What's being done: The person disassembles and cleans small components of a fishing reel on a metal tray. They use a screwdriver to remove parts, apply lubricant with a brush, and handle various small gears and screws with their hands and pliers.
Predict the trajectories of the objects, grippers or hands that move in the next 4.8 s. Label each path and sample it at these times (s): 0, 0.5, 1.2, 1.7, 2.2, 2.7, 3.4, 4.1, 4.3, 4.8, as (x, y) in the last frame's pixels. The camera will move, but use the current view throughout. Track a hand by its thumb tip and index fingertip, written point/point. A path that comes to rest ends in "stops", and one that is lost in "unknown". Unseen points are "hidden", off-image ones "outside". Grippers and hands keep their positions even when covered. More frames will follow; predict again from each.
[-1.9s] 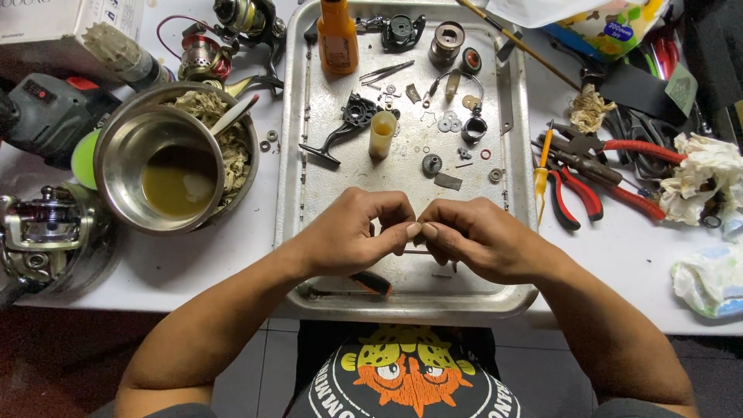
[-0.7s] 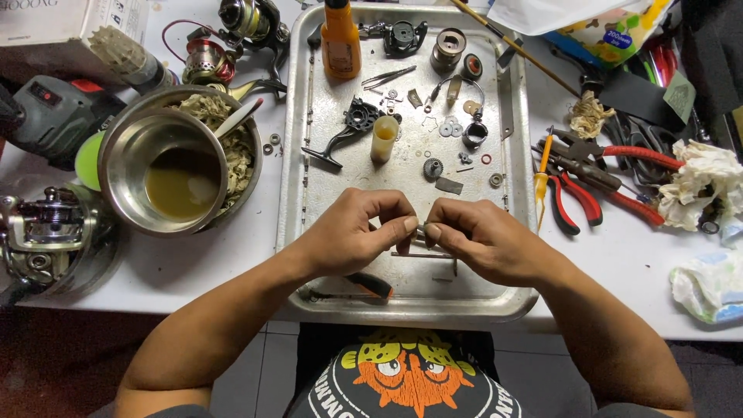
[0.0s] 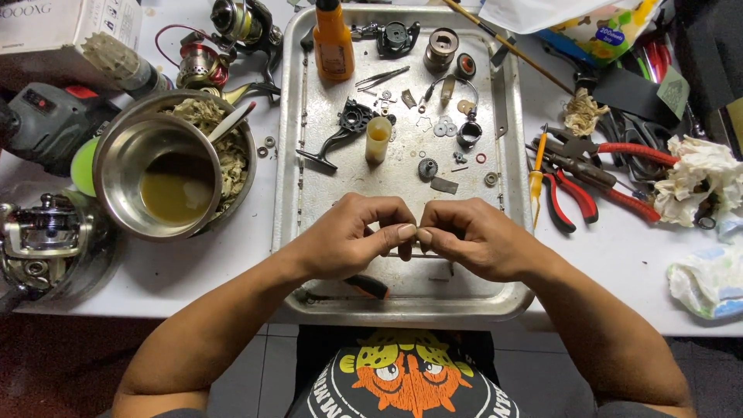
left hand: (414, 227)/(415, 244) (416, 227)/(412, 242) (417, 225)/(419, 240) (428, 243)/(423, 249) (426, 253)/(417, 254) (422, 246)/(419, 249) (426, 267)/(421, 250) (426, 277)/(421, 250) (429, 283)/(423, 256) (422, 279)/(422, 246)
right hand: (419, 233)/(429, 250) (421, 231)/(430, 251) (420, 225)/(433, 245) (426, 238)/(436, 253) (416, 238)/(435, 253) (420, 243)/(433, 258) (414, 242)/(437, 246) (415, 244)/(435, 245) (408, 251)/(437, 243) (417, 240)/(437, 242)

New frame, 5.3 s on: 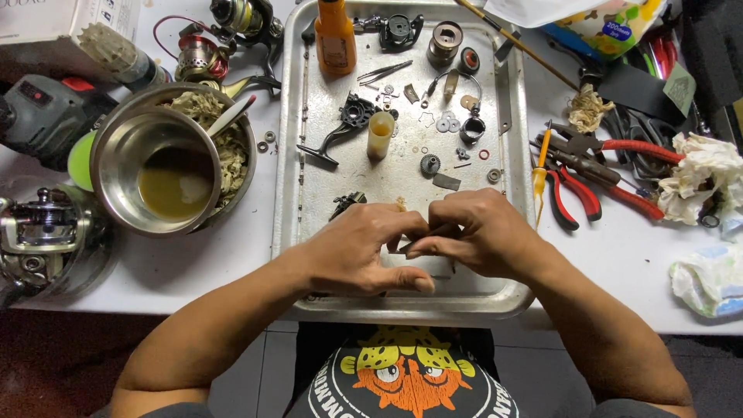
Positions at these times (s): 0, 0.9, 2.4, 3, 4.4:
left hand: (430, 283)/(423, 249) (414, 224)/(416, 238) (412, 221)/(411, 236) (414, 229)/(418, 242) (410, 213)/(414, 227)
right hand: (413, 246)/(438, 239) (447, 218)/(451, 233) (432, 217)/(439, 240) (420, 225)/(435, 251) (432, 222)/(425, 209)

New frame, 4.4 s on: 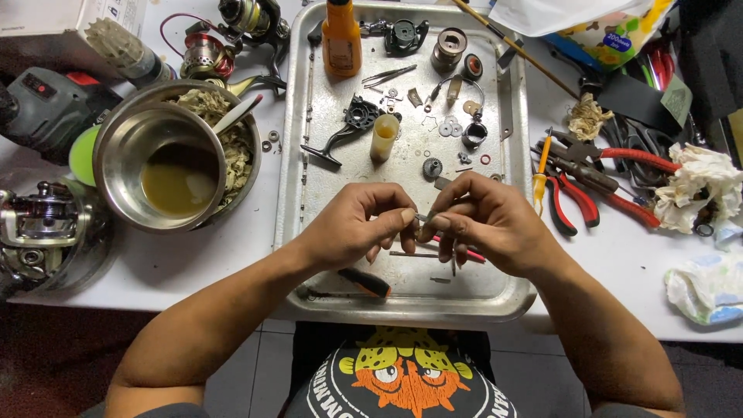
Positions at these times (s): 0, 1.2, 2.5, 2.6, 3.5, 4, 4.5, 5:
small metal reel part: (421, 218) (424, 219) (424, 227) (423, 227) (426, 233) stops
left hand: (415, 213)/(418, 227) (419, 219)/(426, 230) (422, 226)/(425, 240) stops
right hand: (437, 223)/(429, 210) (426, 218)/(427, 234) (425, 230)/(428, 244) (422, 231)/(427, 246) (423, 235)/(428, 251) stops

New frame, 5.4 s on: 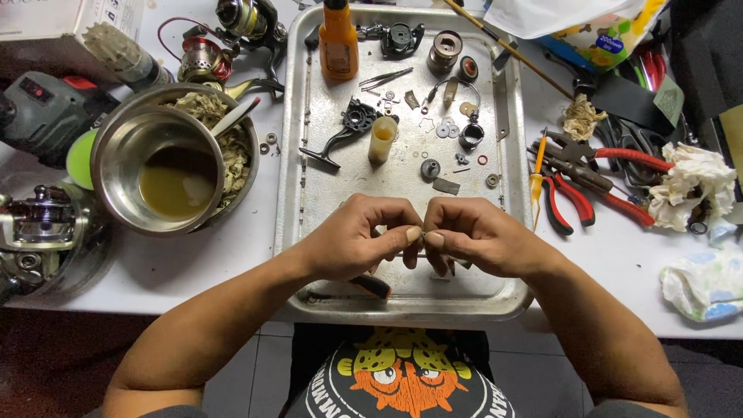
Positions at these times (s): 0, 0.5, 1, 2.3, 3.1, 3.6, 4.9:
left hand: (421, 230)/(424, 244) (420, 228)/(422, 242) (419, 229)/(423, 243) (426, 243)/(423, 228) (423, 240)/(421, 238) (427, 241)/(428, 243) (421, 246)/(415, 258)
right hand: (421, 240)/(425, 251) (423, 236)/(425, 247) (423, 233)/(427, 248) (425, 235)/(428, 246) (423, 223)/(432, 242) (428, 219)/(434, 240) (422, 240)/(436, 260)

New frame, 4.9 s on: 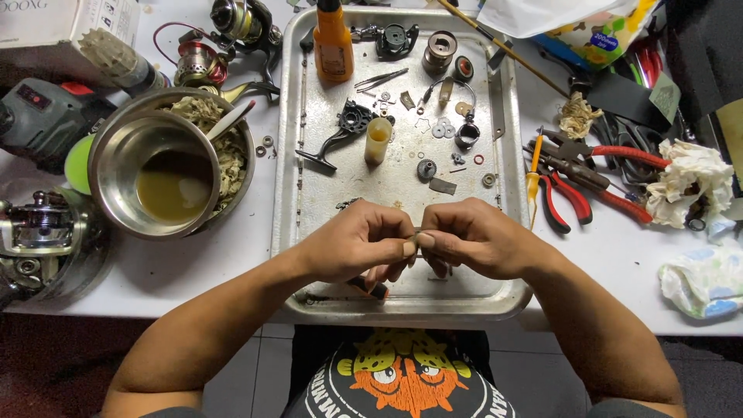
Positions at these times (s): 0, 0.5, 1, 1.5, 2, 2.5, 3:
right hand: (417, 241)/(431, 261) (419, 242)/(431, 267) (422, 243)/(429, 267) (416, 244)/(430, 270) (450, 223)/(420, 226) (416, 244)/(424, 251) (418, 244)/(427, 261)

